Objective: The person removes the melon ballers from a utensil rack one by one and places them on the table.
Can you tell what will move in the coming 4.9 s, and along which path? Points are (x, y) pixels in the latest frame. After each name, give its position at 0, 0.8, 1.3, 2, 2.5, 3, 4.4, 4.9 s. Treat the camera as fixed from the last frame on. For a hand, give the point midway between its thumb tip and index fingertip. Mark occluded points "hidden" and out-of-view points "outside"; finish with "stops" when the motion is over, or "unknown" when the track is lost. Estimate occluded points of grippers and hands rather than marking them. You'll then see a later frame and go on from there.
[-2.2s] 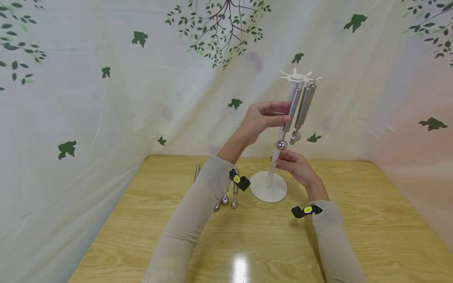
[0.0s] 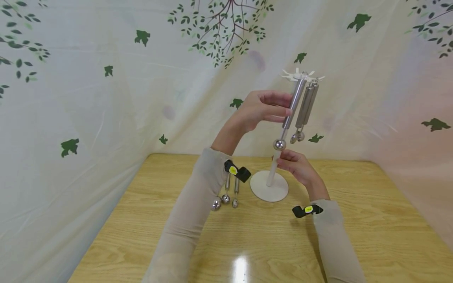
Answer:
steel melon baller with round scoop: (290, 112) (266, 123) (242, 134) (209, 154) (190, 164) (188, 172) (186, 179) (186, 180)
left hand: (292, 107) (266, 118) (243, 129) (210, 149) (192, 159) (189, 165) (188, 172) (189, 173)

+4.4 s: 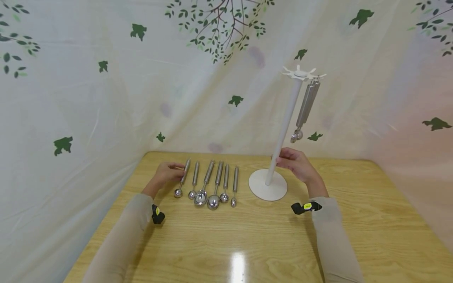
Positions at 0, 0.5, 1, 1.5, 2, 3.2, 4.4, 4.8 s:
left hand: (186, 171) (187, 172) (187, 172) (188, 172) (187, 172) (200, 150) (291, 108) (298, 108)

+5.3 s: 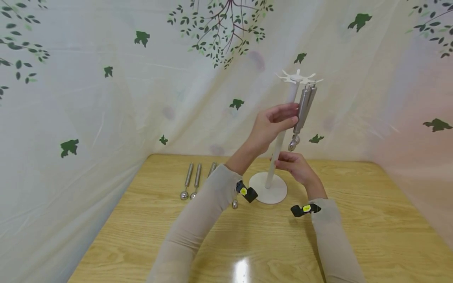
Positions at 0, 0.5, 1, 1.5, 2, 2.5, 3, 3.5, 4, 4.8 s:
steel melon baller with oval scoop: (300, 117) (302, 119) (301, 118) (300, 117) (300, 117) (299, 118) (300, 118) (305, 116) (291, 126) (245, 148)
left hand: (298, 113) (302, 113) (301, 112) (300, 112) (299, 112) (299, 112) (300, 111) (306, 111) (292, 120) (246, 142)

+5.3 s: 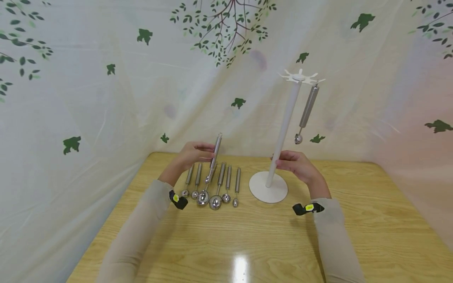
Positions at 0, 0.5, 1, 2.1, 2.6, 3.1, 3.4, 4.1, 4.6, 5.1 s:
steel melon baller with oval scoop: (214, 158) (191, 166) (180, 173) (179, 178) stops
left hand: (215, 151) (193, 158) (182, 164) (181, 170) (182, 171) stops

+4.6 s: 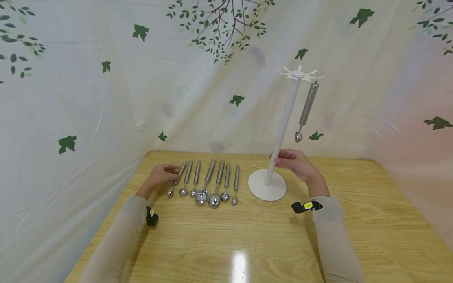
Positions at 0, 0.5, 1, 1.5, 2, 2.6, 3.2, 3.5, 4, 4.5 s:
left hand: (180, 173) (180, 172) (180, 171) (189, 156) (231, 131) (284, 113) (299, 113) (303, 113) stops

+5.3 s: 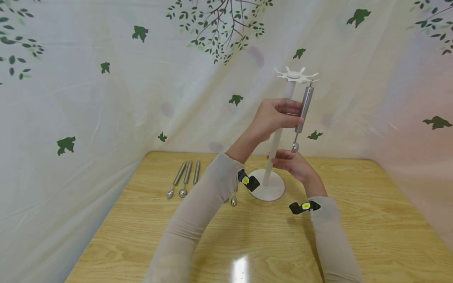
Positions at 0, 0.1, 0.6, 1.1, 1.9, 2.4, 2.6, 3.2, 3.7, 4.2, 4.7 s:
steel melon baller with small scoop: (303, 117) (303, 117) (305, 115) (309, 117) (282, 135) (258, 145) (249, 147) (213, 151) (196, 156) (183, 159) (172, 163)
left hand: (304, 114) (304, 114) (306, 111) (309, 114) (283, 132) (259, 142) (250, 144) (214, 146) (197, 151) (184, 155) (174, 158)

